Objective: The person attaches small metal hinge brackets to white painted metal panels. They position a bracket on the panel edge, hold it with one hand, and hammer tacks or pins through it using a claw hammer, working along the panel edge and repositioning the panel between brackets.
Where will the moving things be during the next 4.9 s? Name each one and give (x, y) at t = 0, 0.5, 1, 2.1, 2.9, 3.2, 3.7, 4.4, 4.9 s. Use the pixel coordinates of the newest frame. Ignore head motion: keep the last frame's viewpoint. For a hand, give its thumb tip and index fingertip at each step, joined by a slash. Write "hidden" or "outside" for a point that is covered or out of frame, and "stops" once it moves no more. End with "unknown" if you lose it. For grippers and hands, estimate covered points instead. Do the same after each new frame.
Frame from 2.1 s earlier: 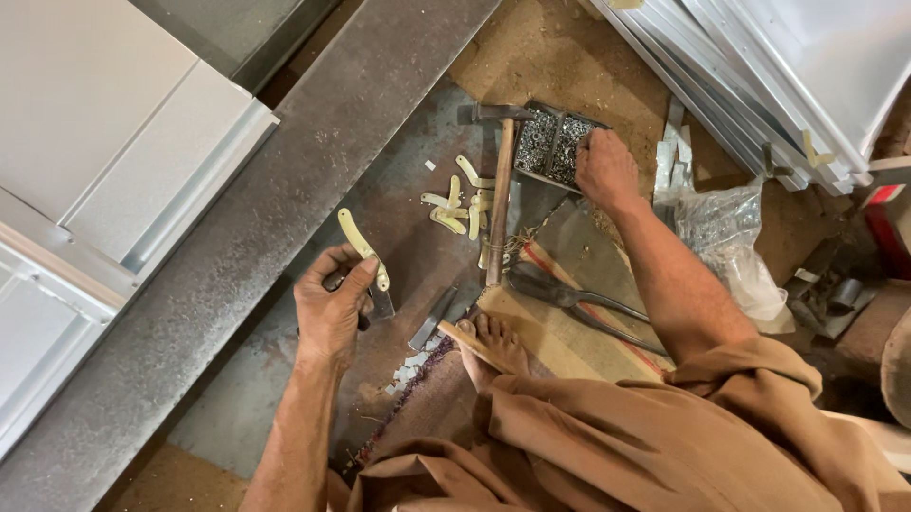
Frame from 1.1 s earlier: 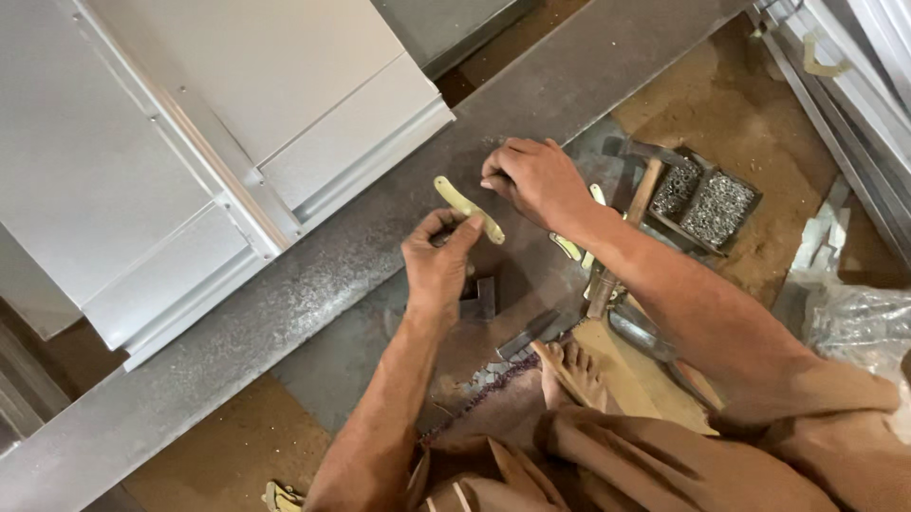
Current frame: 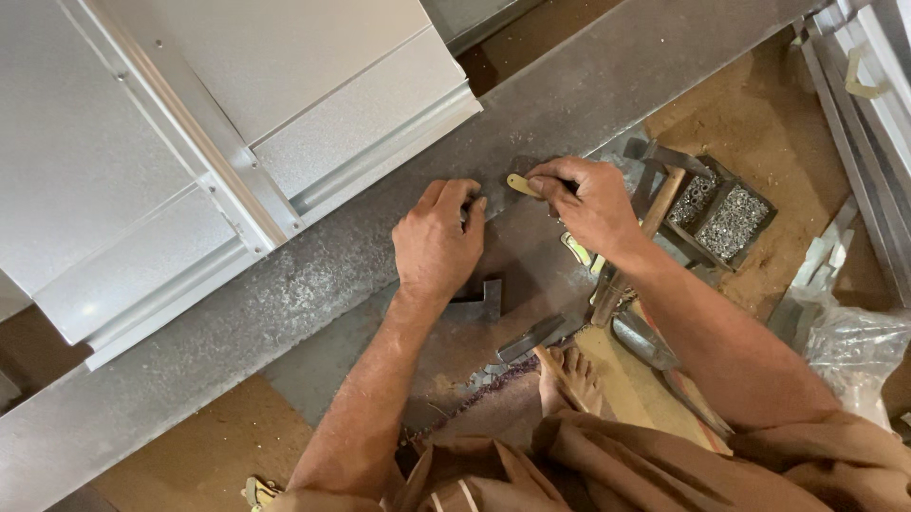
curved brass hinge bracket: (524, 185) (522, 185) (520, 179) (474, 128) (479, 112) (478, 112) (500, 131) stops
steel punch: (465, 213) (470, 208) hidden hidden hidden hidden (361, 129) (391, 78) (403, 83)
hammer with short light wooden handle: (555, 370) (555, 370) (555, 370) (555, 370) (555, 370) (555, 370) (563, 329) (606, 327) (535, 152)
white metal panel with center rib: (178, 121) (178, 121) (178, 121) (158, 78) (160, 68) (156, 67) (163, 110) stops
left hand: (479, 202)/(471, 191) (486, 198)/(479, 180) (502, 186)/(505, 174) (404, 166)/(392, 168) (401, 169)/(391, 169) (402, 169)/(391, 170) (393, 117)/(363, 110) (404, 88)/(386, 60) (413, 91)/(398, 65)
right hand: (536, 181)/(531, 178) (533, 181)/(533, 172) (524, 173)/(529, 158) (493, 124)/(492, 103) (497, 115)/(493, 94) (497, 114)/(494, 95) (569, 325)/(581, 308) (632, 353)/(640, 355) (565, 212)/(579, 205)

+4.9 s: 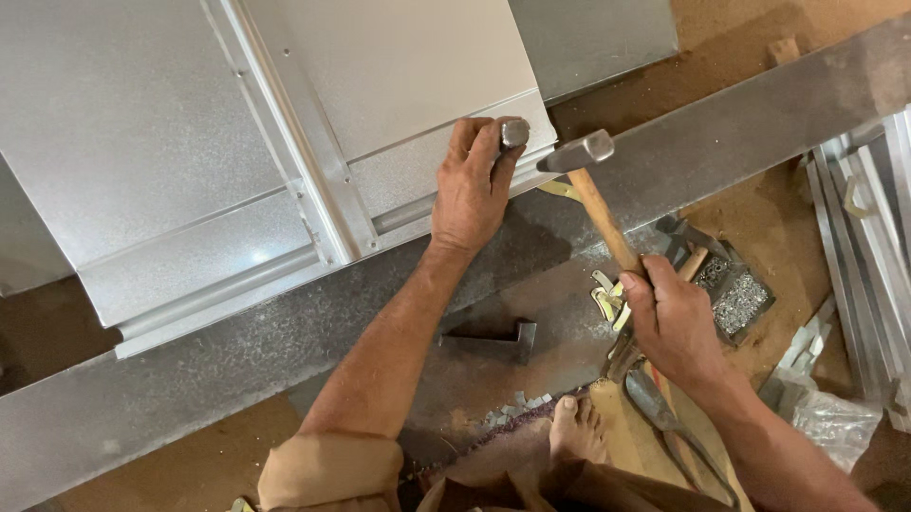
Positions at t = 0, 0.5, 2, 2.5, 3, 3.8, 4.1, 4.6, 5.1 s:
curved brass hinge bracket: (561, 189) (561, 189) (561, 189) (554, 204) (544, 223) stops
steel punch: (510, 139) (534, 155) hidden hidden (448, 141) (483, 135) (453, 115) (488, 121) (511, 138)
hammer with short light wooden handle: (604, 219) (656, 221) (584, 394) (581, 381) (579, 372) (592, 383) stops
left hand: (516, 148)/(510, 123) (536, 172)/(527, 141) unknown
right hand: (625, 277)/(636, 272) (669, 283)/(675, 278) (581, 420)/(588, 399) (530, 404)/(520, 392) (527, 403)/(524, 395) (581, 317)/(578, 305) (541, 172)/(533, 163) (547, 177)/(533, 169) (538, 173)/(530, 162)

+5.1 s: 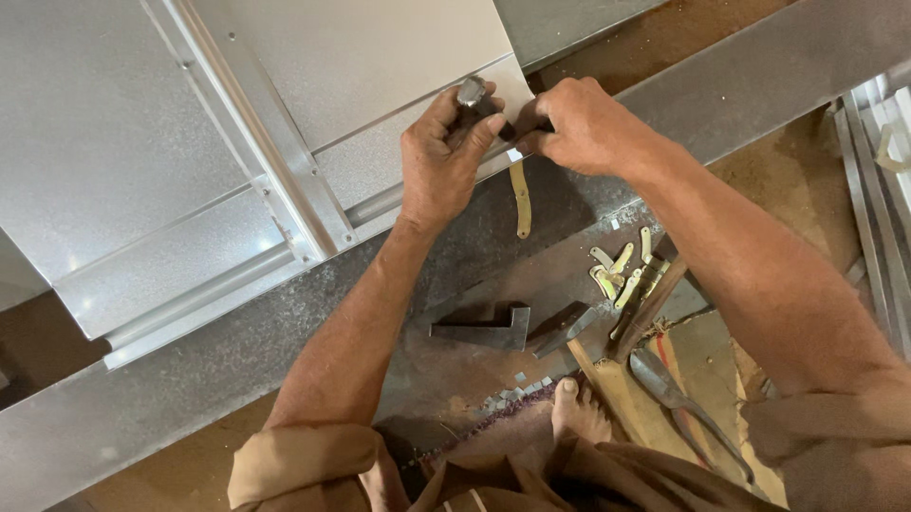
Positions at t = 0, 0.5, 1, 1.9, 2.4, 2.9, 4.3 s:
steel punch: (484, 108) (483, 109) (484, 109) (511, 129) (520, 128) (524, 131) (514, 118)
hammer with short light wooden handle: (588, 367) (588, 367) (588, 367) (583, 357) (698, 261) (649, 178) (597, 256)
left hand: (497, 119)/(487, 87) (494, 118)/(489, 93) (496, 120)/(488, 93) (528, 149)/(520, 113) (532, 149)/(523, 116) (527, 152)/(522, 117) (528, 137)/(515, 118)
right hand: (518, 144)/(510, 132) (511, 148)/(505, 131) (516, 150)/(510, 134) (579, 378)/(600, 366) (699, 293)/(705, 288) (636, 204)/(672, 201) (618, 279)/(617, 249)

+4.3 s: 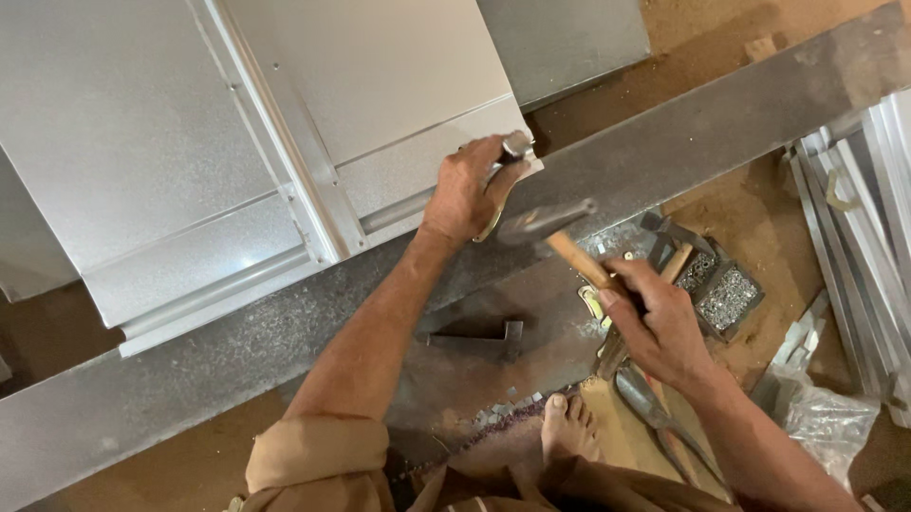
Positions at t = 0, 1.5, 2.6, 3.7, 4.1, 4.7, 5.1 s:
steel punch: (511, 149) (510, 153) (514, 157) (522, 157) (489, 205) (421, 211) (420, 236)
hammer with short light wooden handle: (581, 263) (609, 192) (594, 182) (619, 177) (629, 397) (629, 429) (629, 429)
hammer with long dark wooden handle: (672, 269) (672, 269) (672, 269) (672, 269) (672, 269) (699, 311) (731, 324)
white metal panel with center rib: (270, 114) (270, 114) (270, 114) (270, 114) (261, 96) (296, 67) (313, 76)
left hand: (523, 166)/(511, 149) (520, 161)/(514, 136) (521, 167)/(519, 142) (524, 170)/(520, 146) (498, 212)/(477, 186) (443, 223)/(414, 210) (437, 239)/(415, 221)
right hand: (600, 292)/(599, 266) (635, 248)/(647, 203) (640, 229)/(649, 231) (636, 227)/(646, 232) (625, 417)/(632, 426) (624, 298)/(655, 297) (653, 328)/(666, 312)

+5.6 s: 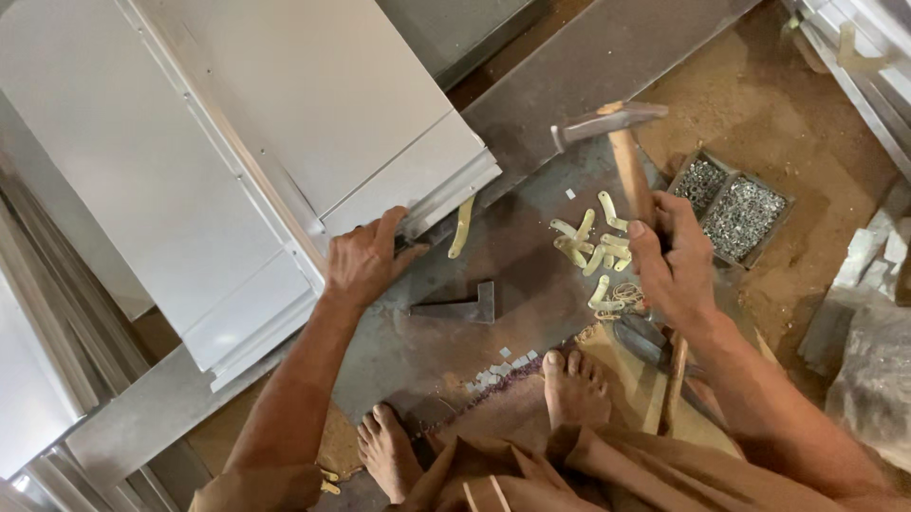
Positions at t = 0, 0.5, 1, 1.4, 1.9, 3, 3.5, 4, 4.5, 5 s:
steel punch: (400, 242) (401, 245) (403, 247) (403, 245) (405, 231) (403, 233) (453, 207) (452, 203) (454, 203) (343, 280)
hammer with long dark wooden handle: (635, 192) (540, 150) (548, 145) (533, 133) (623, 168) (585, 175) (580, 174) (618, 107) outside outside
white metal panel with center rib: (228, 142) (259, 119) stops
left hand: (423, 247)/(399, 213) (428, 246)/(404, 200) (429, 249)/(404, 201) (429, 247)/(404, 203) (430, 233)/(407, 187) (427, 238)/(403, 194) (477, 202)/(449, 158) (473, 206)/(447, 159) (475, 207)/(448, 159) (362, 290)/(338, 275)
right hand: (638, 226)/(647, 202) (565, 185)/(560, 142) (573, 184)/(566, 152) (546, 165)/(541, 134) (646, 222)/(644, 179) (620, 217)/(607, 181) (578, 196)/(567, 197) (623, 141)/(615, 148) (687, 46)/(699, 36) (640, 10)/outside

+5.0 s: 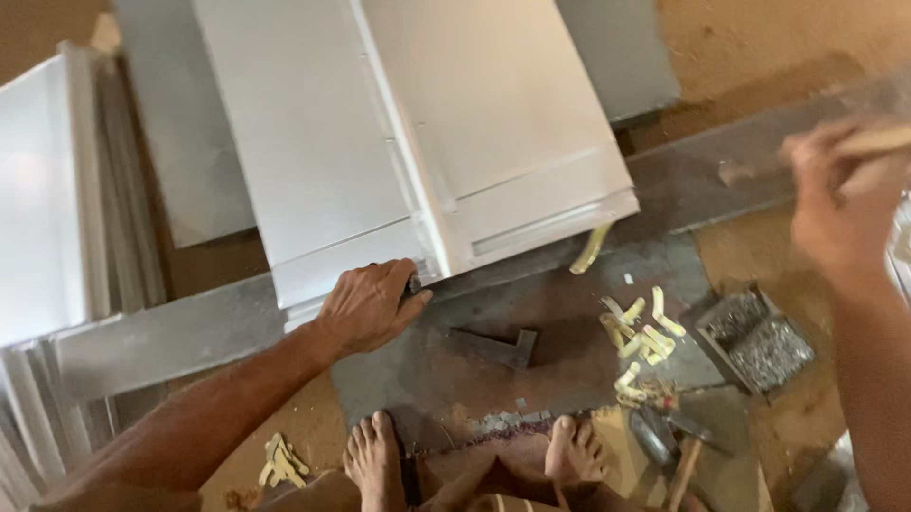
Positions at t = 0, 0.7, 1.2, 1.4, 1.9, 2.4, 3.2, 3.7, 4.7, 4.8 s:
hammer with long dark wooden handle: (851, 146) (277, 295) (260, 273) (245, 265) (244, 259) (290, 232) (262, 289) (248, 277) (217, 226) (230, 241)
left hand: (428, 300)/(408, 278) (414, 275)/(406, 263) (394, 272)/(401, 254) (380, 265)/(383, 246) (398, 268)/(403, 267) (398, 269)/(397, 269) (397, 264)/(401, 251) (408, 263)/(417, 256) (412, 270)/(410, 273) (405, 266)/(403, 255)
right hand: (781, 160)/(800, 143) (301, 307)/(274, 284) (237, 299)/(233, 298) (226, 301)/(235, 298) (235, 295)/(243, 288) (279, 232)/(288, 226) (273, 297)/(255, 322) (259, 308)/(240, 311) (221, 282)/(237, 278) (229, 295)/(244, 285)

